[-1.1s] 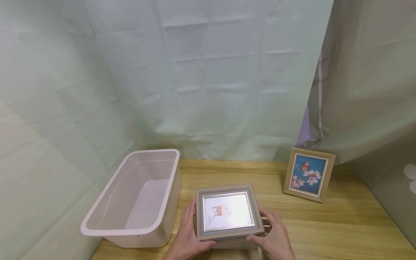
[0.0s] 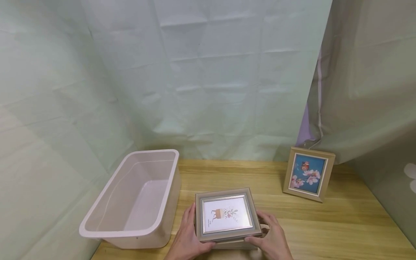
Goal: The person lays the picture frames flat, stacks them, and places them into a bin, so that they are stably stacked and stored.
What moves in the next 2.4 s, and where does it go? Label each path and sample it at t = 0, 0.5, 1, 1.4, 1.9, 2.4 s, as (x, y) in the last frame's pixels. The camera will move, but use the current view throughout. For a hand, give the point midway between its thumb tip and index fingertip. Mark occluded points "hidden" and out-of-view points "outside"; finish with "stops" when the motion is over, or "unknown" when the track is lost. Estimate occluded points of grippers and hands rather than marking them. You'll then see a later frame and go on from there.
right hand: (244, 227) (243, 226) (249, 224) (282, 206) (319, 176) (322, 162)

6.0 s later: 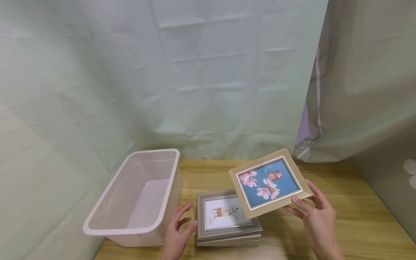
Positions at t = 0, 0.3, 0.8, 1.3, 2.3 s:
tan picture frame with blue flower print: (269, 183) (269, 185) (268, 186) (268, 187) (260, 183)
left hand: (189, 213) (207, 197) (233, 184) (232, 185) (231, 195)
right hand: (293, 188) (293, 189) (292, 189) (291, 189) (279, 190)

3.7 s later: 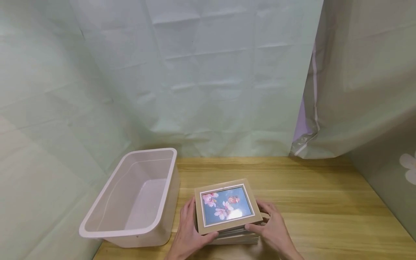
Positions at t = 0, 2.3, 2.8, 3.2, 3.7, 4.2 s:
white plastic bin: (133, 198) (133, 198) (134, 194) (134, 194) (138, 193) (153, 167)
right hand: (243, 214) (254, 223) stops

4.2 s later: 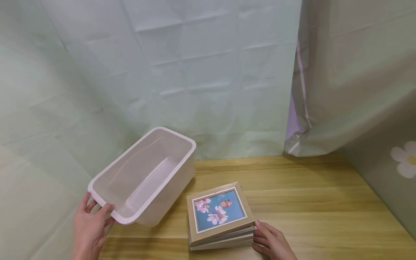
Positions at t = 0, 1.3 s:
white plastic bin: (145, 176) (212, 160)
left hand: (92, 199) (167, 152)

